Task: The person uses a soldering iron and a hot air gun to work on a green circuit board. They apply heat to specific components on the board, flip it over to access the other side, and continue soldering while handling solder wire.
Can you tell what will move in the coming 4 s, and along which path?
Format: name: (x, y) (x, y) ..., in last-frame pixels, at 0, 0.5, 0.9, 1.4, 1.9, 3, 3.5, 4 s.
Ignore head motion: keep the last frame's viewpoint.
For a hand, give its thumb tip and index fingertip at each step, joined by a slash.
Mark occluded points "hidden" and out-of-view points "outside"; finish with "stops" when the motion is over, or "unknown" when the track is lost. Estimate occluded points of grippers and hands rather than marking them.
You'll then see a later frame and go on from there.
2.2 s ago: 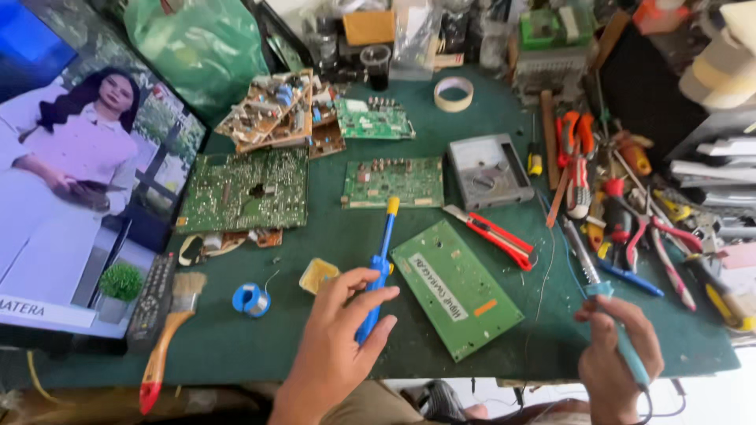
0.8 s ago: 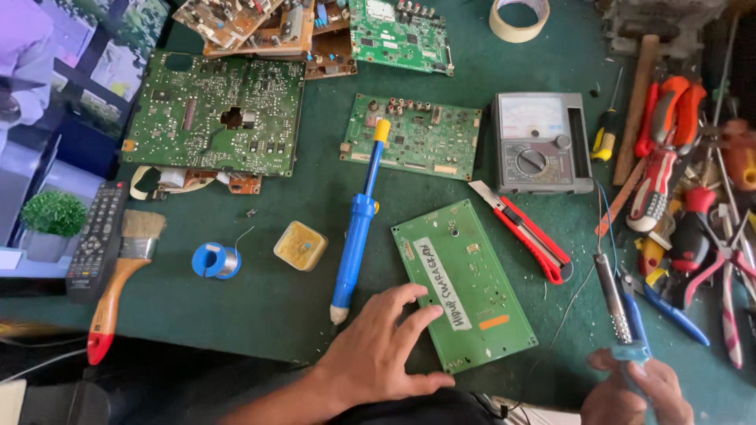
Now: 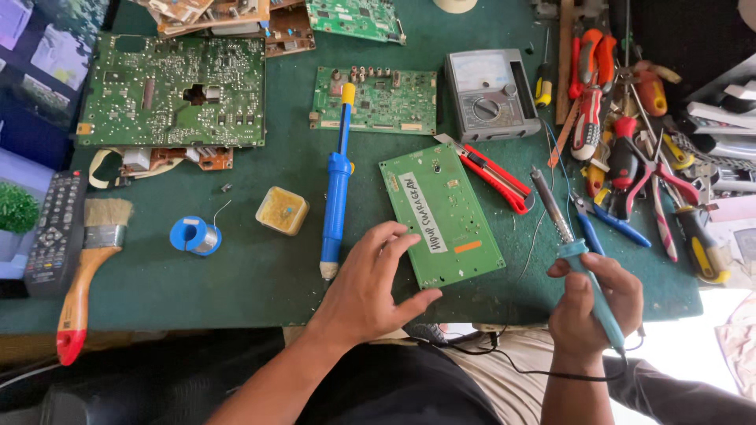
light blue soldering iron: (572, 250) (555, 175) (543, 145) (536, 152) (472, 154) (547, 114) (547, 115) (604, 141)
green circuit board with handwritten label: (442, 215) (442, 215) (442, 215) (428, 188) (404, 141) (482, 97) (501, 93) (416, 129)
left hand: (436, 290)/(416, 238) (407, 194)/(403, 168) (399, 167)/(405, 145) (387, 155)/(387, 114) (357, 103)/(348, 77) (502, 212)/(499, 198) (501, 212)/(503, 194) (434, 208)/(428, 193)
right hand: (582, 275)/(591, 262) (569, 195)/(576, 185) (558, 174)/(559, 159) (546, 187)/(548, 168) (430, 265)/(468, 170) (523, 217)/(565, 134) (515, 222)/(562, 134) (553, 185)/(599, 161)

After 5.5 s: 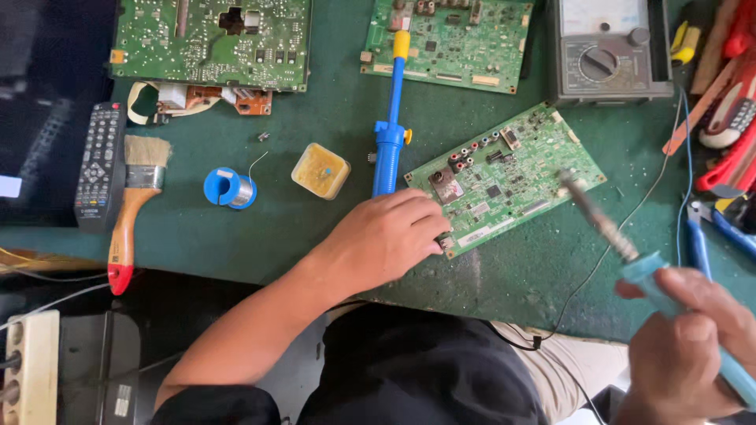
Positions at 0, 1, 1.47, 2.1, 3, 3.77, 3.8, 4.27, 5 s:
light blue soldering iron: (645, 272) (588, 211) (625, 253) (687, 259) (564, 278) (553, 277) (552, 277) (549, 272) (578, 278)
green circuit board with handwritten label: (506, 179) (492, 177) (504, 177) (518, 154) stops
gray analog multimeter: (611, 47) (611, 47) (611, 47) outside hidden outside stops
small metal connector: (445, 243) (432, 232) (459, 248) (458, 220) stops
left hand: (440, 248)/(433, 235) (437, 233)/(432, 232) (488, 268)/(471, 219) (612, 42)/outside (466, 244)/(461, 238) (467, 218)/(461, 202) (466, 216)/(461, 202) (463, 208)/(462, 200) (388, 210)/(372, 172)
right hand: (695, 321)/(675, 274) (622, 238)/(606, 223) (652, 289)/(641, 265) (698, 303)/(704, 278) (574, 298)/(595, 284) (559, 294)/(576, 284) (560, 295)/(576, 283) (554, 290)/(571, 271) (596, 269)/(569, 285)

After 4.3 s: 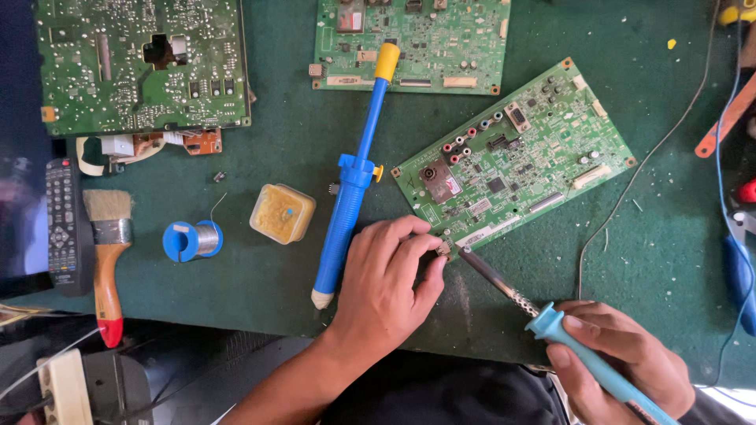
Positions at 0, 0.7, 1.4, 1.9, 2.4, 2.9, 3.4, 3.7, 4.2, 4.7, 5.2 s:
light blue soldering iron: (547, 322) (599, 280) hidden hidden (609, 282) (606, 175) (619, 306) (560, 335) (591, 334) (551, 337) (542, 337)
green circuit board with handwritten label: (514, 158) (514, 158) (514, 158) (514, 158) (514, 158) (500, 173) (521, 183) stops
blue spool of solder wire: (193, 241) (193, 241) (170, 236) (431, 344) (383, 275) (382, 251) (397, 255) (417, 243) (419, 254) (420, 265) (425, 270)
small metal connector: (444, 249) (444, 249) (444, 249) (444, 249) (444, 249) (445, 254) (436, 265) hidden hidden hidden hidden
left hand: (440, 254)/(438, 246) (356, 260)/(326, 230) (191, 257)/(120, 231) (452, 406)/(440, 344) (423, 307)/(398, 271) (415, 262)/(389, 231) (408, 274)/(406, 223) (427, 262)/(430, 220) (431, 257)/(432, 231) (433, 259)/(438, 244) (431, 263)/(442, 248)
right hand: (552, 345)/(572, 323) (620, 271)/(589, 289) unknown

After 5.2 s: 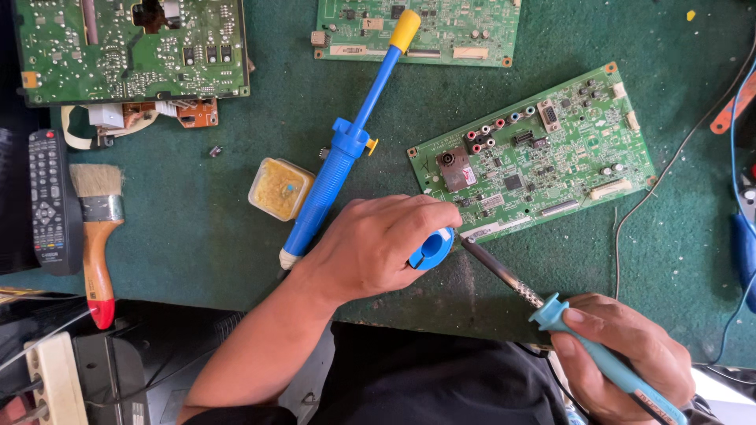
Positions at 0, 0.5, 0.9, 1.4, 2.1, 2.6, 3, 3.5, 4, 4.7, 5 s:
blue spool of solder wire: (431, 247) (435, 251) (438, 252) (435, 251) (440, 258) (439, 257) (441, 259) (442, 261) (440, 256) (438, 246) (395, 195)
left hand: (439, 239)/(453, 221) (429, 243)/(456, 224) (416, 239)/(458, 225) (431, 234)/(459, 224) (432, 230)/(466, 229) (429, 233)/(464, 229) (434, 231)/(466, 229) (441, 233)/(469, 233) (433, 232)/(466, 228) (434, 237)/(458, 219) (410, 195)/(401, 167)
right hand: (559, 335)/(573, 316) (554, 329)/(569, 318) (553, 336)/(564, 320) (549, 340)/(565, 323) (547, 340)/(563, 323) (548, 341)/(565, 326) (547, 338)/(563, 324) (550, 339)/(565, 327) (548, 337)/(565, 324) (545, 332)/(562, 321) (550, 335)/(559, 329)

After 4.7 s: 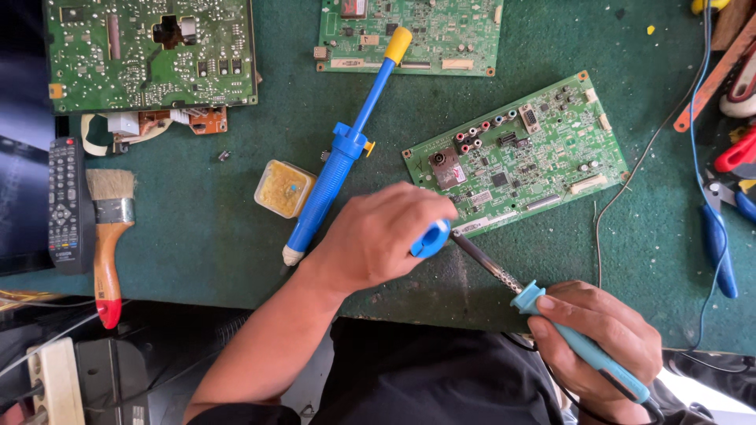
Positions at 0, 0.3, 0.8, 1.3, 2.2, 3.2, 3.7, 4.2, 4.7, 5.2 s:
light blue soldering iron: (529, 299) (529, 301) (529, 302) (530, 302) (529, 302) (551, 327) (534, 313) (530, 310) (524, 306) (522, 305)
blue spool of solder wire: (431, 238) (391, 191) (379, 189) stops
small metal connector: hidden (439, 236) (439, 237) (437, 235) (436, 234) (426, 224) (431, 226) stops
left hand: (428, 232)/(448, 211) (404, 192)/(395, 165) (442, 241)/(421, 234) (433, 233)/(417, 235) (433, 236)/(420, 232) (421, 217)/(406, 218) (422, 219)/(411, 221) stops
right hand: (531, 317)/(546, 304) (535, 317)/(543, 311) (535, 315)/(545, 307) (537, 317)/(546, 307) (536, 321)/(547, 309) (562, 358)/(559, 333) (542, 342)/(547, 314) (536, 333)/(544, 313) (525, 332)/(537, 307) (522, 334)/(537, 308)

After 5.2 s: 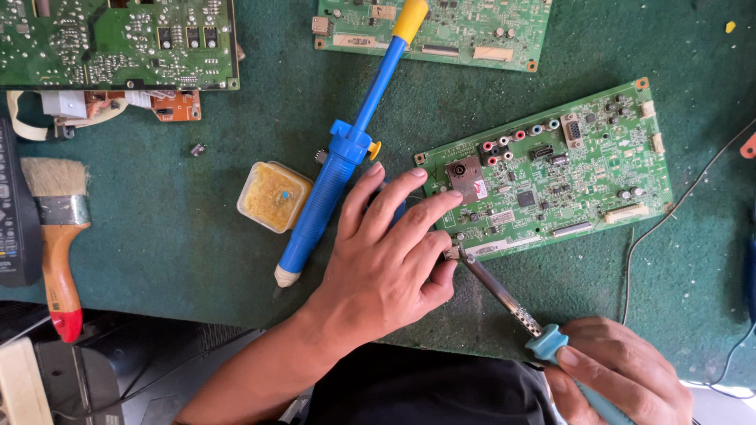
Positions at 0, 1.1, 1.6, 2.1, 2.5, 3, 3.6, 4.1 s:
light blue soldering iron: (547, 344) (557, 347) (553, 345) (692, 382) outside (602, 344) (696, 238) (585, 317)
green circuit board with handwritten label: (545, 172) (545, 172) (545, 172) (545, 172) (545, 172) (548, 174) (541, 155) (536, 144)
small metal connector: (451, 253) (451, 257) (440, 261) (417, 277) (408, 267) (399, 256) stops
left hand: (445, 251)/(435, 249) (444, 252)/(435, 257) (433, 267)/(420, 263) (408, 288)/(397, 290) (415, 303)/(410, 289) (448, 200)/(451, 197) (453, 185)/(458, 173) (450, 164)/(436, 166)
right hand: (543, 374)/(565, 352) (560, 383)/(576, 359) (553, 380)/(570, 359) outside/(739, 405) outside (612, 363)/(641, 356) (725, 261)/(731, 267) (599, 339)/(617, 332)

